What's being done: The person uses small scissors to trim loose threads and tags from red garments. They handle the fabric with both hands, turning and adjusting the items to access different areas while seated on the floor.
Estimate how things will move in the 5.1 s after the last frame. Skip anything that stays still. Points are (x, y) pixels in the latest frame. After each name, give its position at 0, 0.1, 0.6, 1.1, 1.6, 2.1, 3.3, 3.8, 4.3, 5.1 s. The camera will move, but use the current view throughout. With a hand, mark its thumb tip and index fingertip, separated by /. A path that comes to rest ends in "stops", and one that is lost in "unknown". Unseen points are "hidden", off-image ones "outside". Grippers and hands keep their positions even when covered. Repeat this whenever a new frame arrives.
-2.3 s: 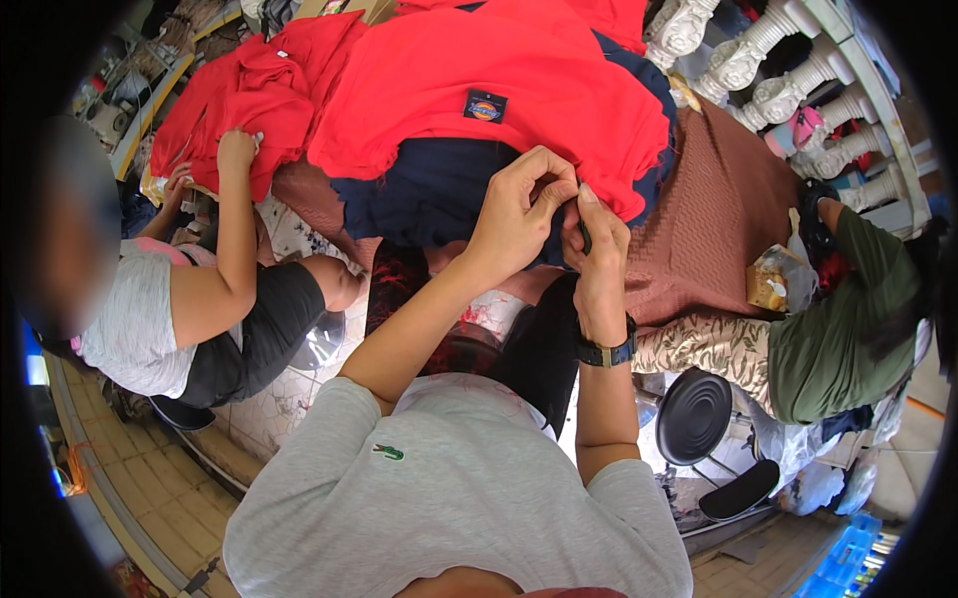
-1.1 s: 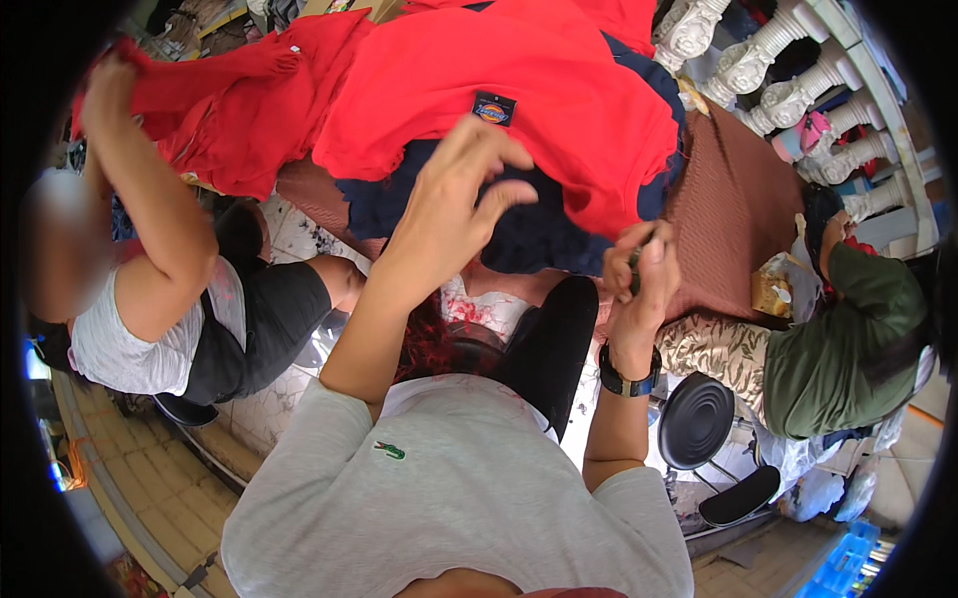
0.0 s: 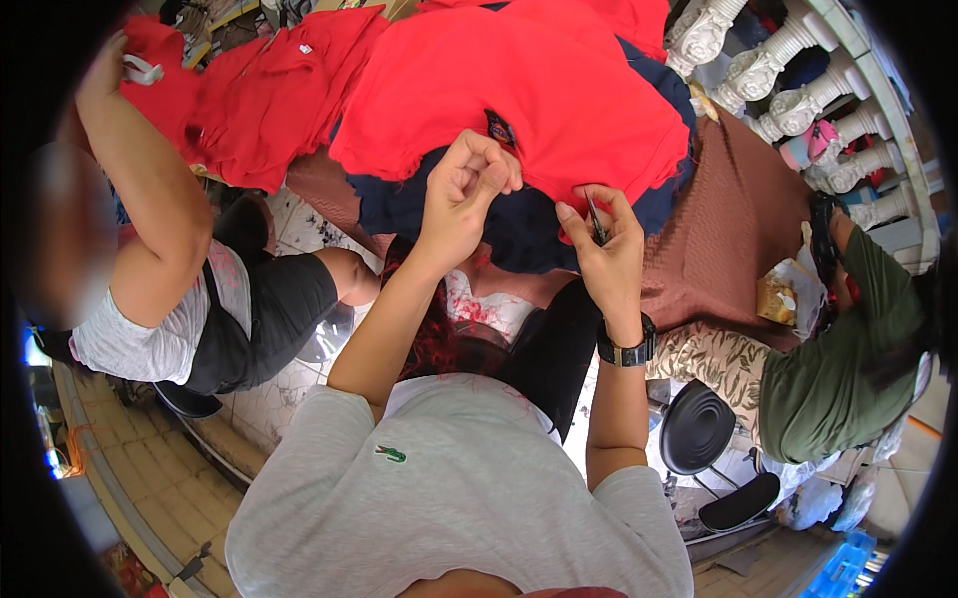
red shirt with black logo patch: (516, 87) (514, 87) (527, 81) (561, 61) (588, 52) (585, 56) (562, 71) (569, 70) (576, 57) (567, 71)
small black thread snips: (596, 223) (593, 226) (553, 213) (643, 198) (657, 193) (650, 194) (624, 203) (639, 206) (698, 181) (594, 201)
left hand: (509, 164)/(507, 162) (506, 174)/(501, 165) (525, 177)/(523, 168) (532, 220)/(520, 219) (604, 153)/(596, 146) (590, 144)/(585, 138) (577, 158)/(572, 160) (548, 128)/(548, 132) (502, 134)/(492, 102) (474, 211)/(470, 203)
right hand: (563, 207)/(577, 198) (560, 211)/(573, 202) (564, 176)/(536, 225) (643, 158)/(631, 209) (632, 182)/(646, 155) (620, 181)/(636, 157) (595, 187)/(608, 174) (609, 188)/(620, 179) (677, 160)/(686, 153) (565, 193)/(562, 181)

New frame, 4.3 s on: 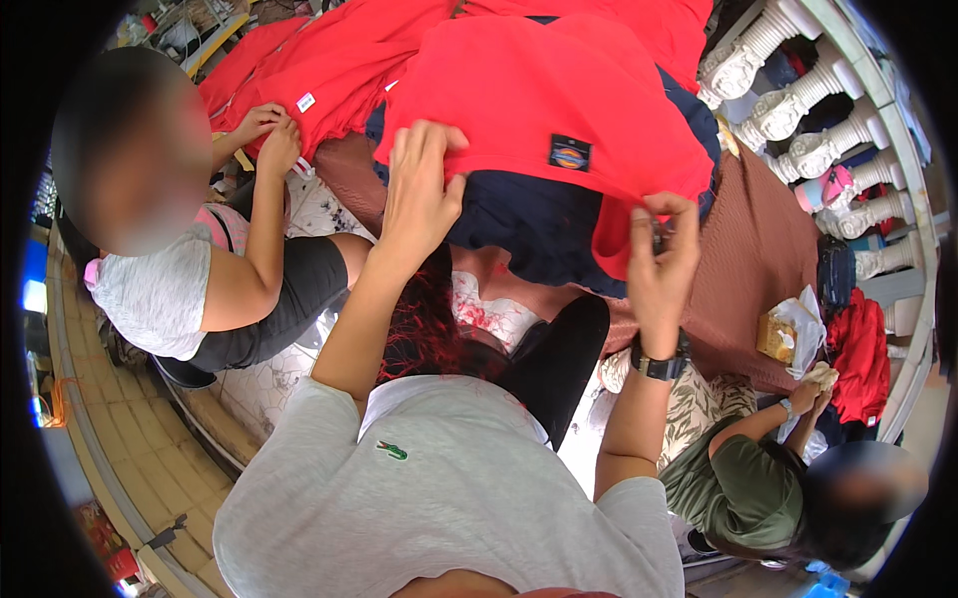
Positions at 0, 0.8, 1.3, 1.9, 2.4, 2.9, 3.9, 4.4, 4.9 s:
red shirt with black logo patch: (551, 99) (542, 112) (540, 108) (545, 76) (551, 77) (544, 73) (527, 72) stops
small black thread snips: (660, 236) (554, 245) (521, 218) (556, 120) (566, 132) (554, 130) (529, 127) (535, 130) (486, 165)
left hand: (469, 176)/(458, 146) (435, 248)/(434, 238) (463, 205)/(454, 189) (492, 138)/(464, 108) (477, 106)/(475, 110) (470, 110)/(472, 113) (471, 132)/(461, 122) (463, 120)/(461, 123) (462, 124)/(462, 130)
right hand: (641, 212)/(651, 206) (524, 236)/(527, 222) (488, 202)/(493, 200) (510, 97)/(508, 110) (526, 107)/(523, 122) (509, 120)/(490, 154) (494, 109)/(493, 144) (498, 115)/(490, 151) (493, 137)/(473, 184)

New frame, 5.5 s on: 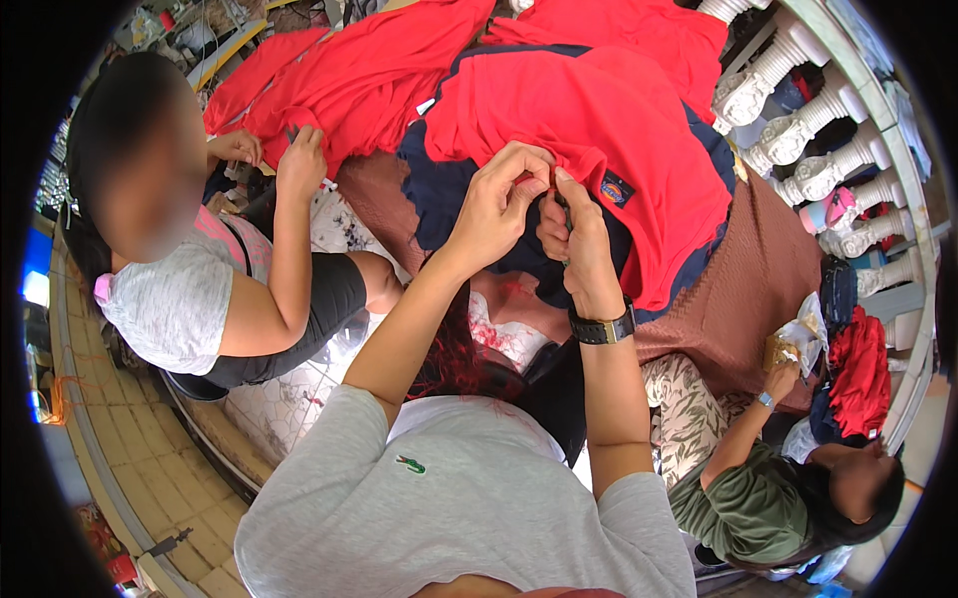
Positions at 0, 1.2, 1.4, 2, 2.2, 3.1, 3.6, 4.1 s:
small black thread snips: (561, 206) (570, 227) (545, 224) (574, 218) (596, 195) (610, 195) (613, 191) (616, 190)
left hand: (545, 175)/(540, 185) (542, 175)/(536, 181) (538, 175)/(536, 183) (536, 177)/(533, 183) (537, 184)/(535, 186) (532, 165)/(511, 152) (520, 166)/(513, 152) (511, 186)/(491, 145)
right hand: (565, 172)/(558, 220) (579, 190)/(552, 230) (558, 202)/(533, 236) (576, 187)/(560, 232) (564, 176)/(568, 208) (577, 170)/(590, 197) (580, 174)/(600, 209) (584, 170)/(602, 206)

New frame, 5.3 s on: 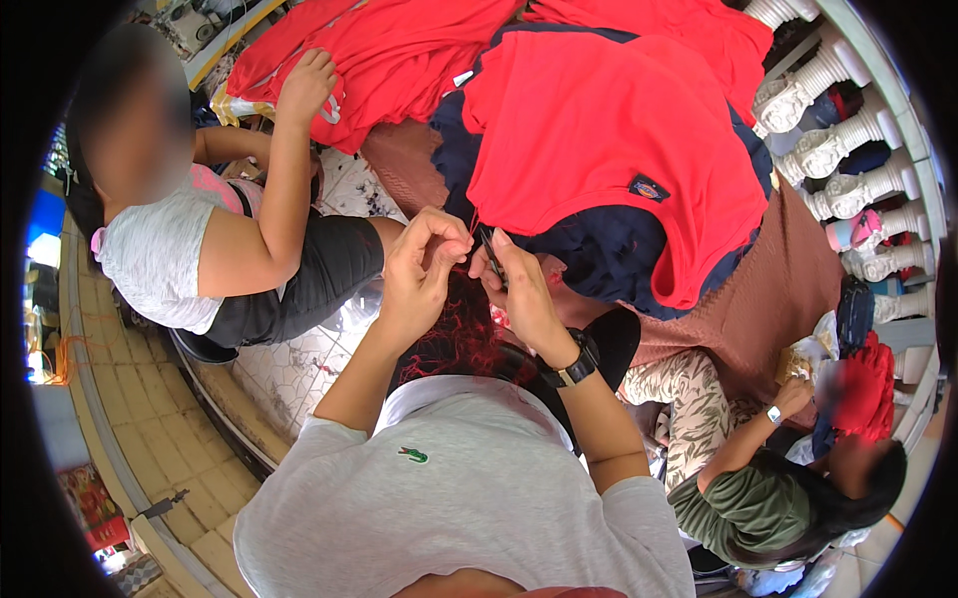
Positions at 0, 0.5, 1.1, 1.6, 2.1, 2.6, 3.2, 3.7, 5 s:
red shirt with black logo patch: (614, 132) (616, 129) (615, 135) (626, 118) (650, 100) (648, 103) (645, 108) (639, 106) (639, 121)
small black thread snips: (494, 260) (506, 262) (578, 239) (642, 220) (661, 126) (710, 154) (693, 168) (687, 175) (663, 225)
left hand: (461, 238)/(460, 244) (464, 225)/(462, 216) (468, 261)/(464, 258) (510, 171)/(500, 140) (547, 53)/(553, 8) (605, 120)/(617, 91) (611, 128)/(617, 125) (609, 149)/(623, 143) (595, 212)/(591, 193)
right hand: (500, 235)/(479, 276) (506, 236)/(488, 271) (483, 226)/(496, 265) (616, 203)/(623, 170) (629, 98)/(633, 79) (662, 127)/(661, 125) (654, 139)/(645, 147) (651, 150)/(643, 159) (650, 202)/(649, 216)

